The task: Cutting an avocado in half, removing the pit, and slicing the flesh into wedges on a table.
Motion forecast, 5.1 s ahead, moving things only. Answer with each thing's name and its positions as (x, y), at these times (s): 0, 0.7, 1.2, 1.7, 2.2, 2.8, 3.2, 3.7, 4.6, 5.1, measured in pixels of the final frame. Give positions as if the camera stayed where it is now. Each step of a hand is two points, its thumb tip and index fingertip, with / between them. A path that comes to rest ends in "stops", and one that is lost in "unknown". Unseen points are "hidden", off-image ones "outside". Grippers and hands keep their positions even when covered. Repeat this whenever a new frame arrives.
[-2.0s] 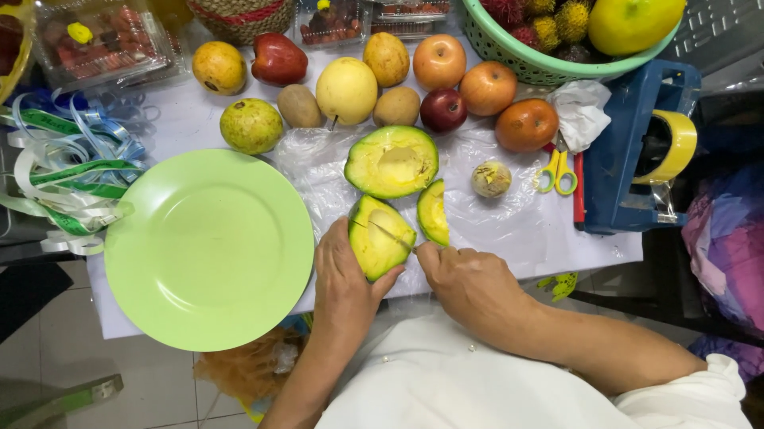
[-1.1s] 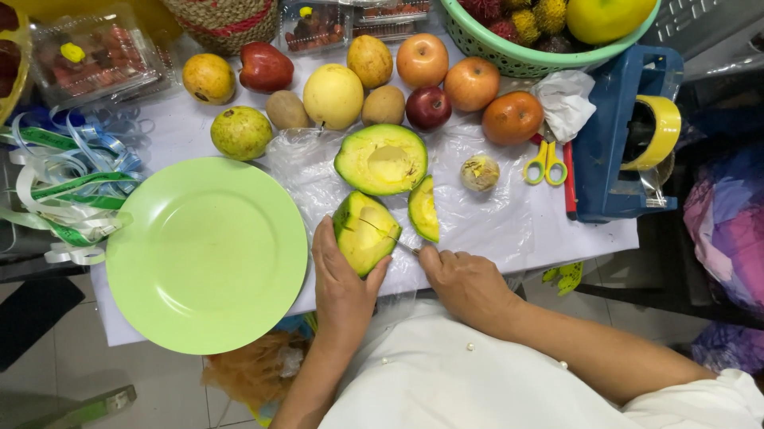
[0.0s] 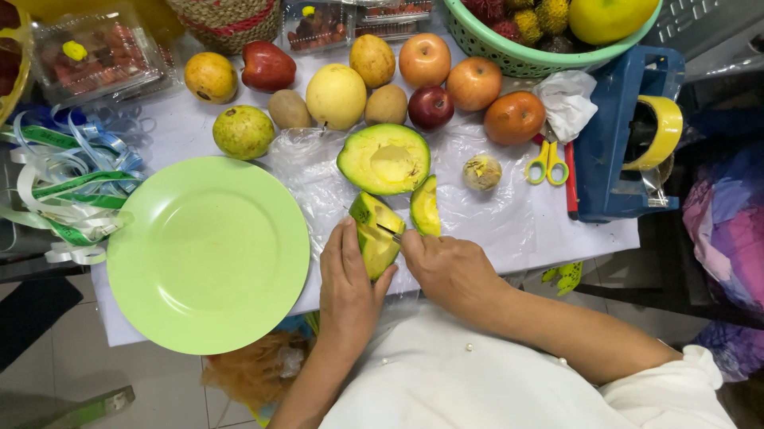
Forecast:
small kitchen knife: (393, 235) (410, 245) (417, 246) (422, 247) (395, 235) (416, 247) (427, 251) (417, 246) (417, 252) (378, 253)
avocado piece: (375, 236) (372, 234) (362, 240) (363, 242) (371, 245) (369, 245) (371, 246) (368, 246) (368, 248) (362, 247)
left hand: (395, 263)/(351, 217) (392, 257)/(339, 217) (386, 258)/(324, 215) (386, 260)/(324, 216) (386, 263)/(346, 217) (385, 258)/(340, 220) (387, 258)/(340, 224) (388, 257)/(344, 226) (390, 270)/(333, 216) (388, 273)/(323, 222)
right hand: (413, 256)/(421, 257) (440, 265)/(445, 267) (442, 267)/(456, 271) (455, 268)/(466, 270) (423, 255)/(433, 260) (451, 270)/(461, 274) (461, 273)/(474, 274) (445, 260)/(459, 268) (442, 270)/(450, 271) (407, 269)/(412, 264)

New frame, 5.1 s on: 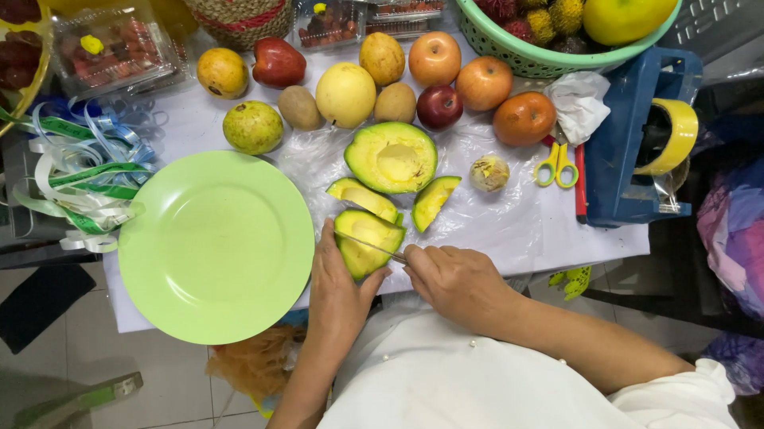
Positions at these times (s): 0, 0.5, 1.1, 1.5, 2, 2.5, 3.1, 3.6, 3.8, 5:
small kitchen knife: (382, 250) (380, 251) (368, 246) (365, 242) (371, 240) (387, 245) (396, 247) (400, 248) (405, 249) (427, 258)
left hand: (391, 270)/(328, 217) (390, 268)/(329, 216) (386, 267)/(332, 224) (385, 265)/(333, 225) (386, 263)/(333, 224) (386, 262)/(334, 222) (391, 261)/(336, 214) (391, 254)/(346, 216) (392, 253)/(349, 215) (386, 263)/(343, 212)
right hand: (410, 266)/(415, 262) (406, 267)/(414, 265) (400, 263)/(409, 262) (396, 263)/(407, 266) (403, 259)/(412, 263) (424, 261)/(426, 265) (423, 266)/(431, 266) (428, 267)/(439, 270) (433, 267)/(443, 272) (459, 283)/(472, 283)

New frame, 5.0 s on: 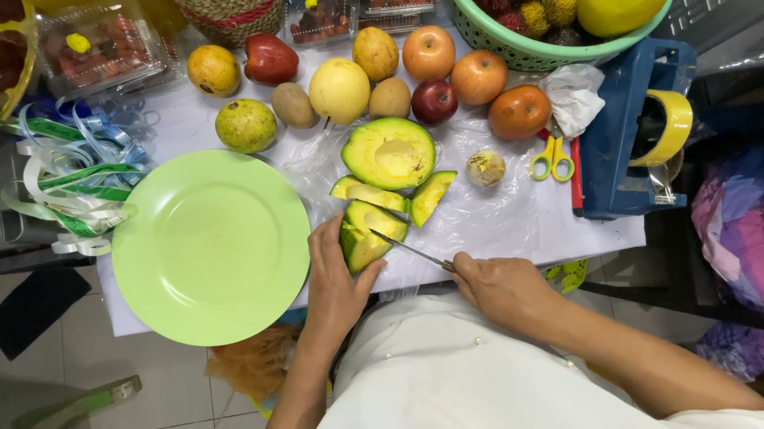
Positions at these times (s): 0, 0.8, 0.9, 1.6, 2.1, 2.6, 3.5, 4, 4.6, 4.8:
small kitchen knife: (424, 255) (394, 242) (396, 242) (381, 255) (372, 250) (372, 251) (370, 249) (378, 251) (390, 259) (382, 255)
avocado piece: (368, 241) (355, 249) stops
left hand: (383, 261)/(338, 210) (381, 265)/(332, 220) (385, 270)/(327, 219) (374, 266)/(322, 222) (369, 267)/(322, 232) (367, 267)/(325, 233) (368, 266)/(328, 235) (367, 265)/(325, 230) (377, 268)/(328, 233) (375, 264)/(327, 233)
right hand: (456, 279)/(469, 279) (421, 260)/(436, 262) (422, 262)/(437, 263) (408, 271)/(419, 269) (396, 265)/(409, 265) (391, 265)/(405, 265) (402, 262)/(410, 265) (412, 268)/(416, 268) (417, 277)/(428, 277) (408, 273)/(419, 273)

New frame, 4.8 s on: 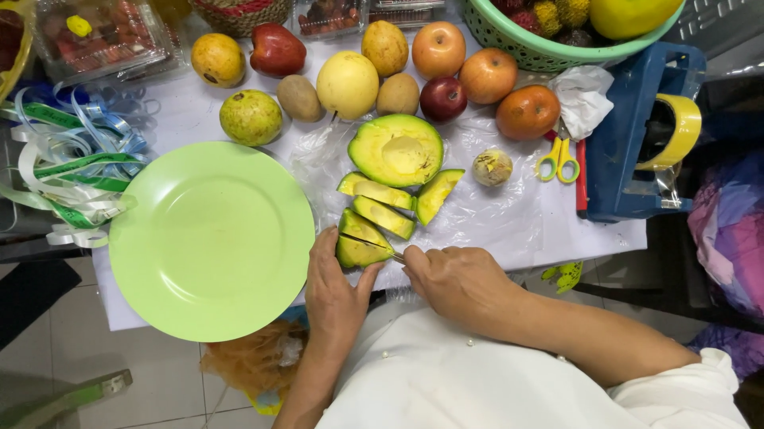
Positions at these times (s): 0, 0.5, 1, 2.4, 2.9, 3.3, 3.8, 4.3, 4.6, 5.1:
small kitchen knife: (389, 251) (388, 247) (393, 248) (414, 256) (400, 248) (414, 250) (408, 249) (412, 253) (420, 253) (426, 255)
avocado piece: (361, 242) (362, 244) (363, 244) (361, 252) (363, 254) (364, 256) (364, 256) (365, 259) (362, 257) (366, 264)
left hand: (382, 261)/(335, 228) (375, 261)/(339, 231) (377, 259)/(339, 234) (372, 261)/(341, 235) (373, 265)/(349, 238) (369, 265)/(349, 242) (371, 268)/(351, 244) (367, 271)/(352, 246) (368, 268)/(351, 243) (367, 278)/(357, 249)
right hand: (415, 270)/(426, 271) (414, 264)/(422, 266) (419, 267)/(426, 265) (439, 271)/(452, 270) (423, 260)/(432, 260) (443, 263)/(449, 262) (437, 263)/(446, 262) (444, 267)/(452, 266) (449, 267)/(457, 266) (457, 268)/(466, 269)

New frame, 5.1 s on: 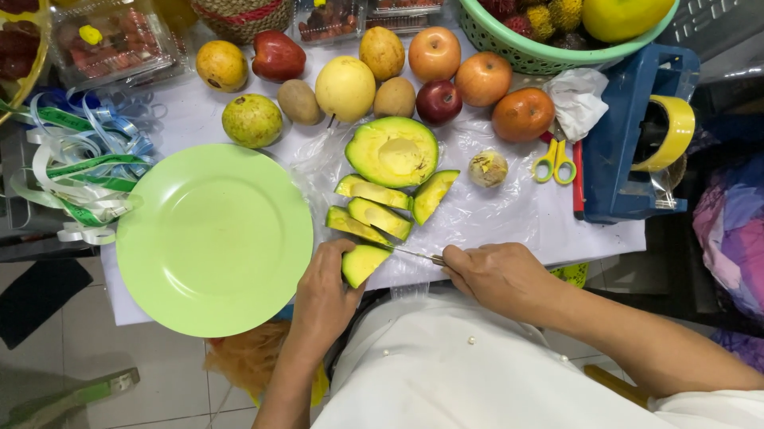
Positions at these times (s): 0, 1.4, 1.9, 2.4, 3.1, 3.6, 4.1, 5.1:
small kitchen knife: (420, 255) (413, 254) (408, 251) (404, 249) (401, 246) (405, 250) (417, 253) (440, 259)
left hand: (363, 277)/(352, 248) (363, 274)/(349, 243) (364, 270)/(351, 238) (367, 262)/(334, 227) (383, 258)/(339, 202) stops
right hand: (451, 267)/(460, 268) (445, 266)/(456, 269) (434, 261)/(445, 261) (431, 258)/(439, 256) (425, 255)/(434, 254) (434, 257)/(442, 257) (452, 263)/(458, 262) (476, 270)/(482, 270)

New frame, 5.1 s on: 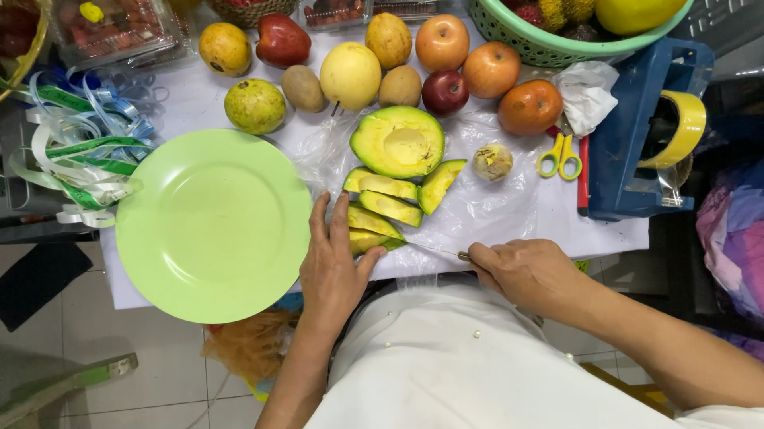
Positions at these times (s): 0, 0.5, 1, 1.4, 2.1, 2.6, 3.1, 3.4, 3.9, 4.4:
small kitchen knife: (443, 251) (444, 250) (443, 251) (440, 253) (419, 258) (406, 263) (414, 268) (422, 262) (434, 252) (424, 237)
avocado piece: (368, 242) (370, 241) (367, 243) (363, 247) (362, 249) (346, 257) (363, 259) (375, 257) (369, 245) (365, 244)
avocado wedge: (374, 222) (373, 221) (370, 220) (367, 219) (366, 217) (347, 213) (354, 219) (359, 220) stops
left hand: (383, 249)/(342, 190) (383, 251)/(349, 195) (381, 253)/(348, 208) (379, 257)/(346, 213) (374, 258)/(350, 229) (355, 264)/(334, 241) (369, 269)/(356, 245) (384, 265)/(363, 239) (385, 253)/(353, 227) (380, 254)/(345, 219)
right hand: (479, 264)/(485, 264) (478, 266)/(487, 266) (478, 262)/(477, 266) (481, 260)/(466, 268) (453, 263)/(440, 271) (436, 271)/(424, 270) (444, 275)/(435, 280) (449, 269)/(441, 276) (463, 263)/(468, 273) (446, 246)/(459, 246)

